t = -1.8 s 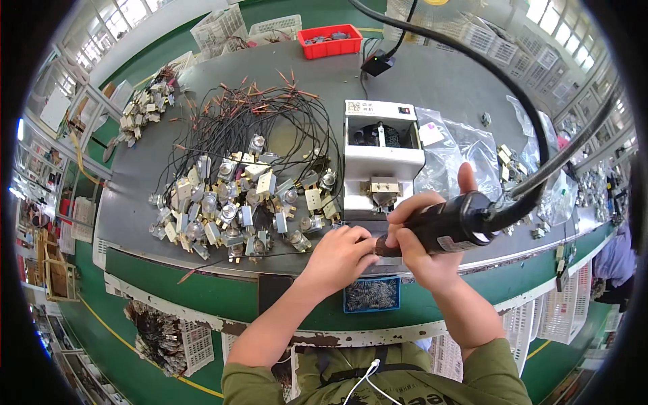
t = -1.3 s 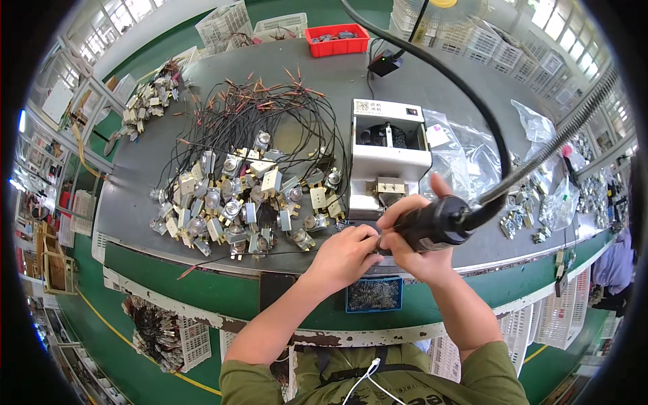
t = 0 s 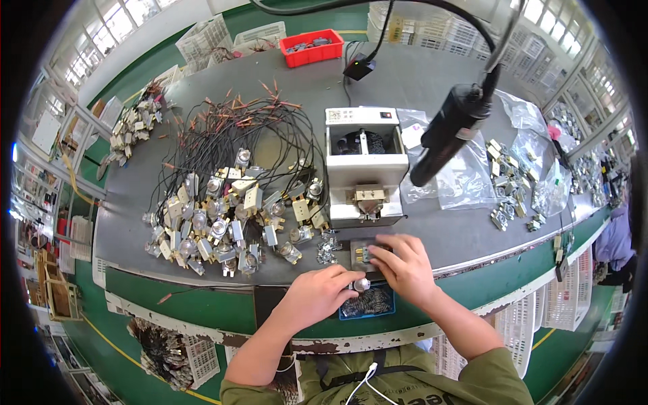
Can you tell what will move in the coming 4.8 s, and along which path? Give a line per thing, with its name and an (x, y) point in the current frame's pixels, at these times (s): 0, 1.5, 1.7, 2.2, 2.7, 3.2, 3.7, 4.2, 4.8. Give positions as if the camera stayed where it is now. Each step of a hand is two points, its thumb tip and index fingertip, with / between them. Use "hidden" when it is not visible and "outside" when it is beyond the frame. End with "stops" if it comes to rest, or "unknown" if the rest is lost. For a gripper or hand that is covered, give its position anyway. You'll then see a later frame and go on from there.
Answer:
metal thermostat with black capillary wire: (360, 285) (348, 286) (350, 285) (351, 288) (348, 286) (352, 284) (349, 284) (347, 283) (346, 279)
clear plastic parts bag with white and pink label: (418, 162) (432, 173) (429, 179) (434, 189) stops
left hand: (357, 296)/(362, 276) (345, 297)/(347, 276) (347, 297)/(349, 277) (347, 299)/(349, 279) (343, 297)/(346, 277) (348, 296)/(352, 276) (345, 295)/(349, 275) (342, 294)/(345, 276) (340, 291)/(343, 272)
right hand: (378, 262)/(377, 249) (410, 226)/(413, 215) (409, 235)/(412, 223) (436, 245)/(438, 240) (473, 220)/(479, 214) (471, 221)/(475, 214) (473, 217)/(477, 214) (472, 240)/(466, 230) (422, 216)/(415, 199)

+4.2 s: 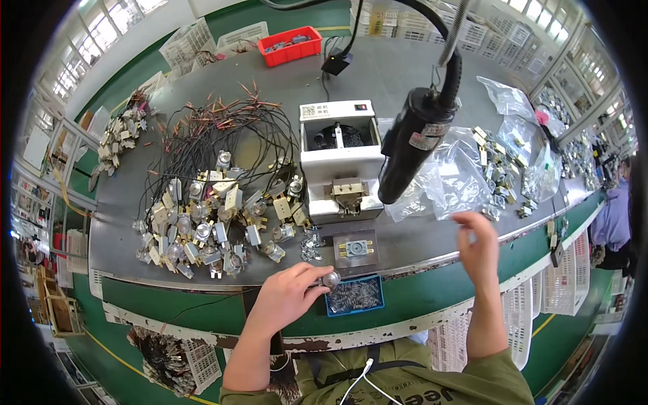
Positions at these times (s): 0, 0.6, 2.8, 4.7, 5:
clear plastic parts bag with white and pink label: (413, 188) (415, 176) (399, 178) stops
right hand: (459, 229)/(453, 219) (406, 207)/(398, 190) unknown

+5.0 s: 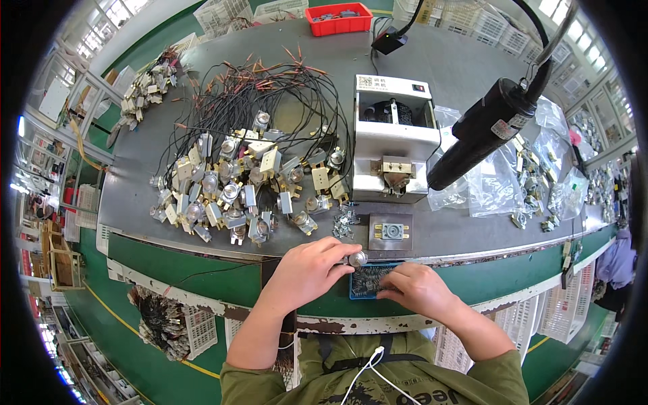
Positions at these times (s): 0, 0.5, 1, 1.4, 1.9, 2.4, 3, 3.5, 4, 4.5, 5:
black electric screwdriver: (485, 131) (485, 131) (485, 131) (485, 131) (480, 135) (500, 177) (474, 218) (460, 217) (458, 218) (452, 213) (437, 206)
metal thermostat with black capillary wire: hidden (354, 259) (366, 256) (367, 254) (393, 231) (394, 231) (390, 232) (390, 233) (392, 233) (393, 233) (386, 232)
right hand: (381, 296)/(385, 284) (385, 319)/(389, 307) (400, 236)/(400, 229) (400, 238)/(399, 232) (445, 158)/(476, 101) (506, 219)/(497, 103) (426, 221)/(506, 140) (425, 210)/(502, 152) (422, 217)/(497, 148) (420, 219)/(485, 138) (391, 213)/(448, 137)

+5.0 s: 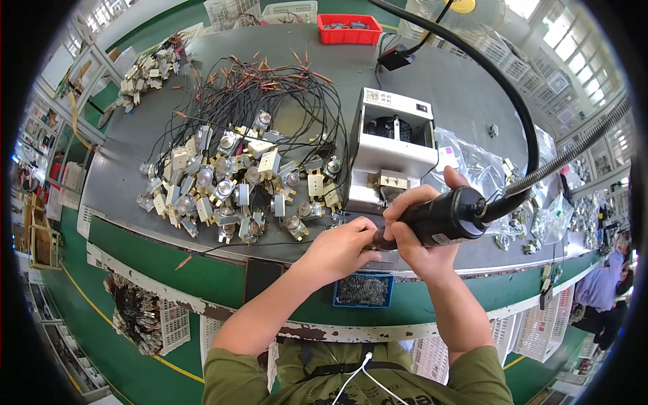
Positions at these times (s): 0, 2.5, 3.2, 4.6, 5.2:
black electric screwdriver: (435, 221) (460, 181) (468, 228) (488, 249) (465, 172)
metal thermostat with black capillary wire: (375, 243) (383, 243) (384, 243) (385, 252) (157, 266)
left hand: (375, 254)/(371, 238) (376, 255)/(381, 237) (376, 254)/(380, 235) (374, 262)/(382, 244) (163, 279)/(153, 266)
right hand: (387, 225)/(450, 158) (416, 164)/(497, 123) (423, 226)/(495, 168) (431, 249)/(510, 183) (466, 247)/(509, 204)

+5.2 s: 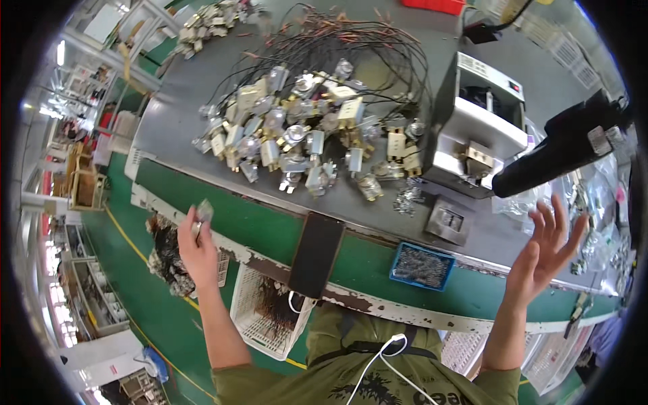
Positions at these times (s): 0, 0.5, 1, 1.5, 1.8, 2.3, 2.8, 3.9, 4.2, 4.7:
white screw feeder machine: (484, 127) (484, 127) (484, 127) (478, 129) (480, 130) (477, 141) stops
left hand: (207, 229)/(198, 215) (241, 294)/(235, 287) (200, 251)/(197, 247) (442, 183)/(439, 143) (436, 182)/(440, 150) (424, 189)/(434, 164) (407, 232)/(420, 212) (390, 180)/(396, 158) (373, 155)/(373, 131) (378, 124)/(379, 98)
right hand: (534, 248)/(578, 215) (409, 359)/(406, 348) (428, 346)/(420, 338) (522, 157)/(533, 134) (505, 124)/(513, 101) (502, 139)/(505, 114) (451, 264)/(450, 254) (471, 247)/(468, 243) (470, 249)/(467, 242) (466, 246)/(463, 240)

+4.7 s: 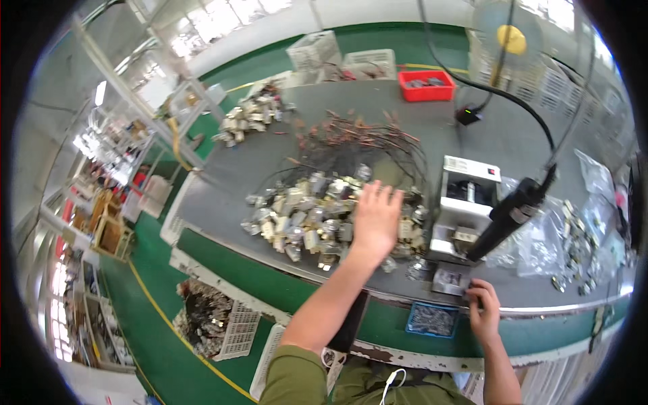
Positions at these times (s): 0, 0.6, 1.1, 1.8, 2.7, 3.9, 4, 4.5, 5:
black electric screwdriver: (509, 217) (509, 217) (509, 217) (509, 217) (509, 217) (509, 217) (509, 217) (524, 243) (525, 260)
metal thermostat with black capillary wire: hidden (368, 195) (369, 241) (482, 324) (462, 293) (455, 281) stops
left hand: (396, 211)/(396, 190) (396, 216)/(392, 214) (375, 224)/(373, 224) (366, 261)/(364, 249) (410, 298)/(420, 289) (444, 292)/(455, 279) stops
right hand: (474, 298)/(471, 294) (476, 305)/(470, 297) (461, 311)/(457, 299) (467, 334)/(460, 318) (456, 306)/(460, 282) (490, 271)/(514, 251) (502, 245)/(546, 214) (518, 268)/(548, 189) (495, 267)/(551, 207)

